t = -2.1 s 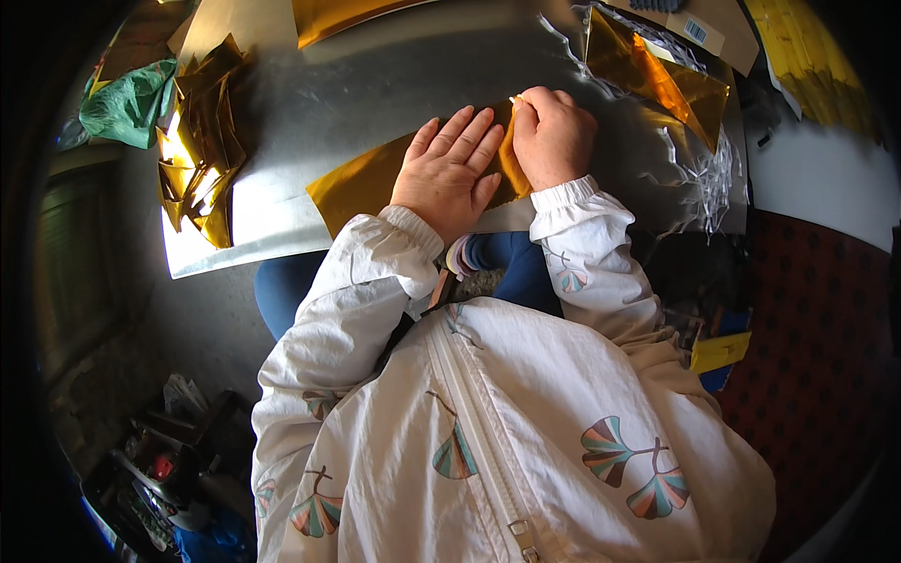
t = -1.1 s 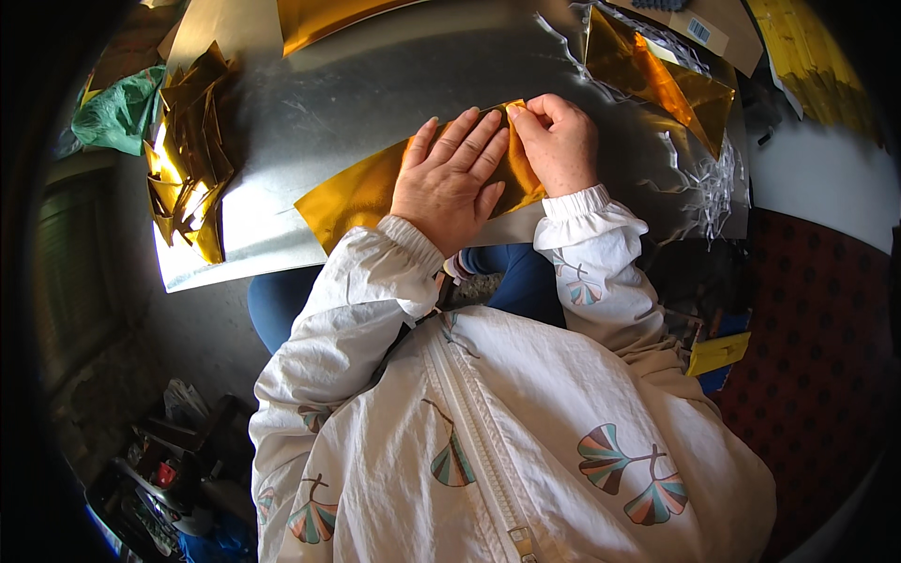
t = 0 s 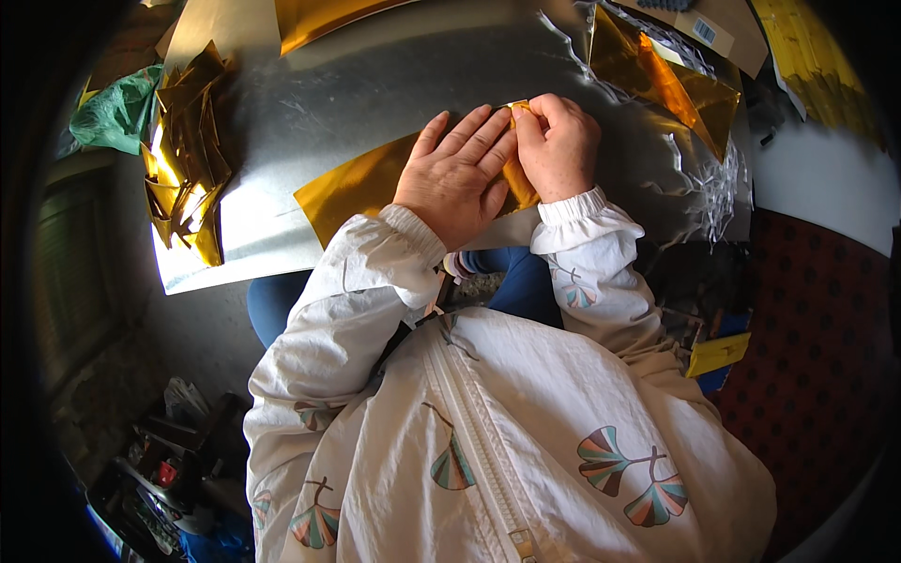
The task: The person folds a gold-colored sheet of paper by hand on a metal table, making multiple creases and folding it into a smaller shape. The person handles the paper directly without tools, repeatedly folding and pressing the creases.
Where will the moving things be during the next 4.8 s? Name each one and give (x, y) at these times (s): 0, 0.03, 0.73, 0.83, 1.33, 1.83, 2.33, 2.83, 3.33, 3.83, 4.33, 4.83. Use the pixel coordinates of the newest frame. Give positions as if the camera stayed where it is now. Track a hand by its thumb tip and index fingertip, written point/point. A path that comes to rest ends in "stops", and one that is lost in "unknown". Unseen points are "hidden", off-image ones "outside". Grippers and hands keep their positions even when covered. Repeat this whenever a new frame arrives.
left hand: (500, 178)/(509, 123) (500, 176)/(508, 121) (494, 162)/(489, 107) (494, 162)/(489, 107) (497, 166)/(500, 110) unknown
right hand: (518, 109)/(526, 113) (517, 109)/(526, 113) (517, 108)/(525, 112) (518, 104)/(529, 112) (521, 107)/(526, 112) (520, 105)/(526, 112) (521, 106)/(525, 114) (517, 105)/(525, 112) (518, 118)/(538, 118) (527, 117)/(540, 125) (529, 110)/(546, 127) (532, 113)/(542, 120)

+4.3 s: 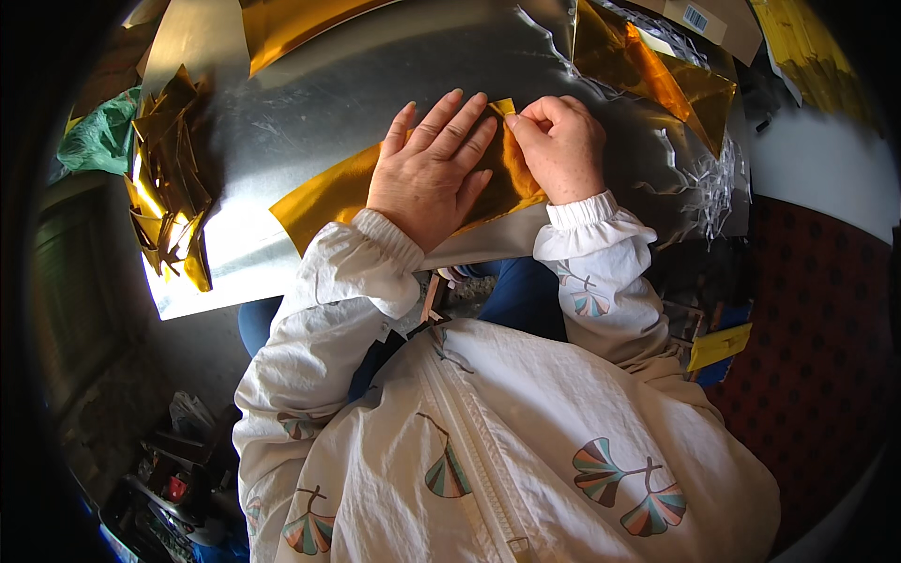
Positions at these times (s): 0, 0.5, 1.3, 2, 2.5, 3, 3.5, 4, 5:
gold foil paper sheet: (401, 180) (403, 178) (401, 178) (416, 176) (415, 173) (390, 179) (398, 187) (399, 194) (364, 171)
left hand: (485, 172)/(494, 118) (493, 179)/(508, 121) (488, 177)/(502, 125) (481, 169)/(501, 121) (487, 171)/(500, 122) (490, 180)/(509, 131) (464, 176)/(473, 133) (397, 250)/(368, 178) (297, 299)/(223, 285)
right hand: (510, 112)/(530, 129) (514, 115)/(525, 122) (526, 126)/(529, 119) (470, 280)/(468, 231) (528, 243)/(540, 201) (457, 145)/(497, 86) (436, 151)/(448, 97) (428, 159)/(450, 99) (417, 212)/(397, 196)

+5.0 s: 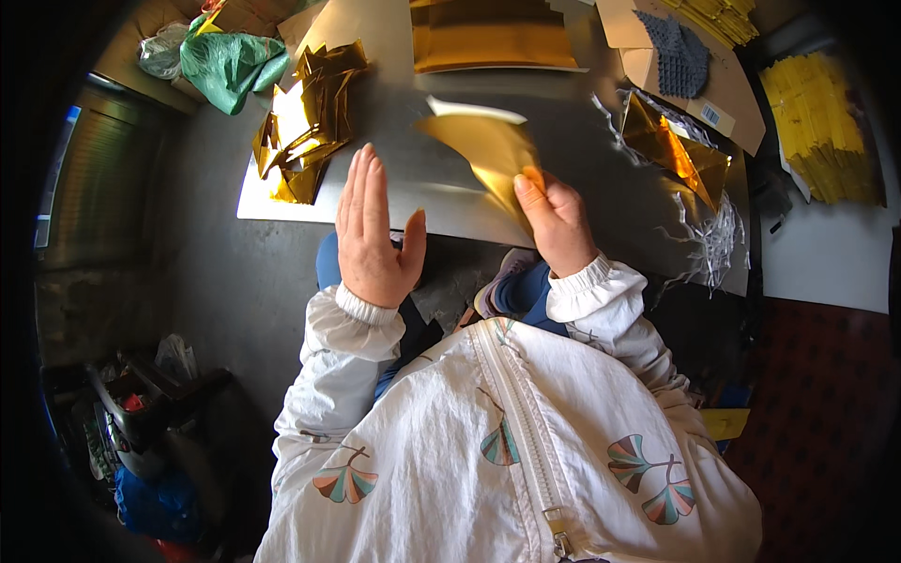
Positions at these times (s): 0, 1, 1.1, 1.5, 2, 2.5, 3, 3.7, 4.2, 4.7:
gold foil paper sheet: (490, 152) (537, 180) (532, 177) (525, 175) (520, 169) (512, 170) (516, 178) (524, 198) (542, 260) (553, 267)
left hand: (410, 213)/(387, 158) (484, 237)/(506, 212) (486, 239)/(506, 210) (458, 231)/(456, 213) (450, 238)/(456, 214) (450, 244)/(453, 217) (443, 241)/(441, 204) (463, 181)/(474, 173) (480, 204)/(486, 199) (502, 204)/(497, 211)
right hand: (514, 187)/(502, 177) (529, 241)/(531, 187) (513, 250)/(502, 207) (511, 227)/(510, 210) (510, 184)/(519, 194) (517, 195)/(523, 198) (524, 227)/(513, 215) (579, 167)/(573, 173) (625, 184)/(621, 211) (644, 189)/(628, 204)

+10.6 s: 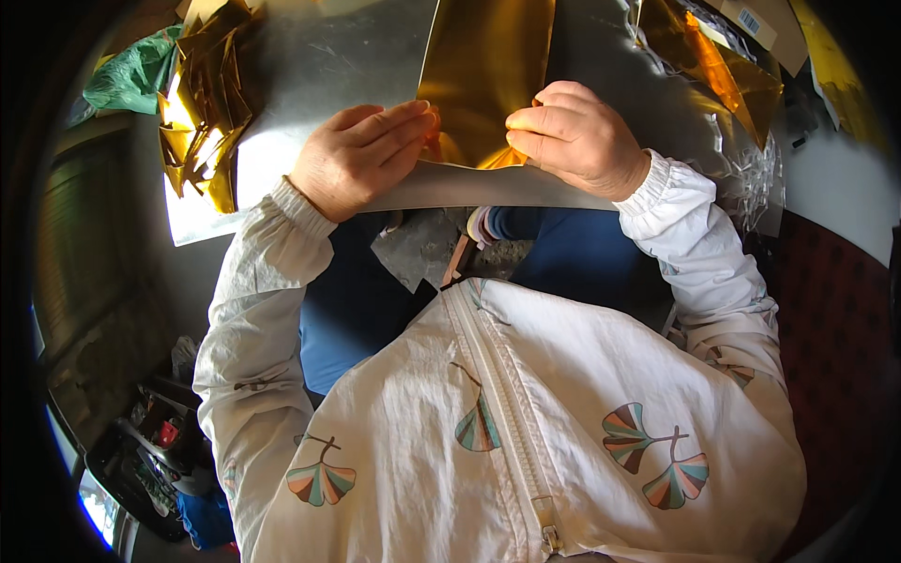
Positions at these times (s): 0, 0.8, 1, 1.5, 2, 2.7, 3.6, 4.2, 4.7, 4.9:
gold foil paper sheet: (486, 68) (488, 83) (487, 76) (492, 72) (494, 57) (495, 52) (485, 59) (514, 91) stops
left hand: (399, 141)/(415, 133) (390, 156)/(415, 135) (392, 172)/(413, 139) (403, 222)/(413, 140) (486, 205)/(488, 132) (513, 156)/(522, 101) (510, 228)/(501, 153) (485, 210)/(501, 184) stops
right hand: (523, 152)/(516, 139) (526, 167)/(510, 151) (522, 168)/(511, 152) (523, 170)/(511, 155) (527, 174)/(515, 157) (524, 181)/(522, 169) (527, 183)/(512, 165) (520, 222)/(512, 196) (524, 176)/(504, 123) (532, 161)/(514, 98)

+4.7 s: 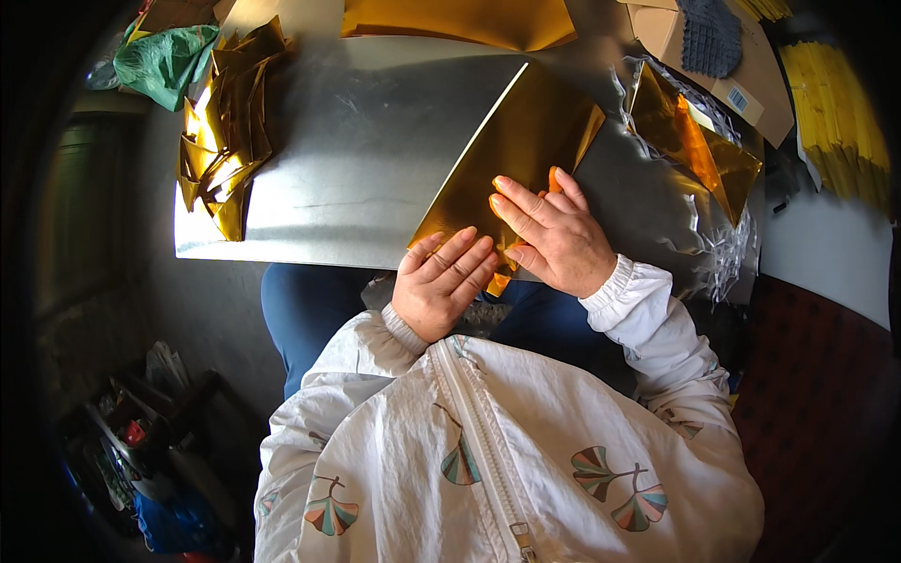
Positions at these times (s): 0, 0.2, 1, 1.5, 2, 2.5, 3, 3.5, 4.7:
right hand: (511, 249)/(498, 199) (519, 236)/(510, 177) (520, 235)/(517, 166) (512, 230)/(515, 162) (505, 225)/(501, 164) (505, 227)/(481, 174) stops

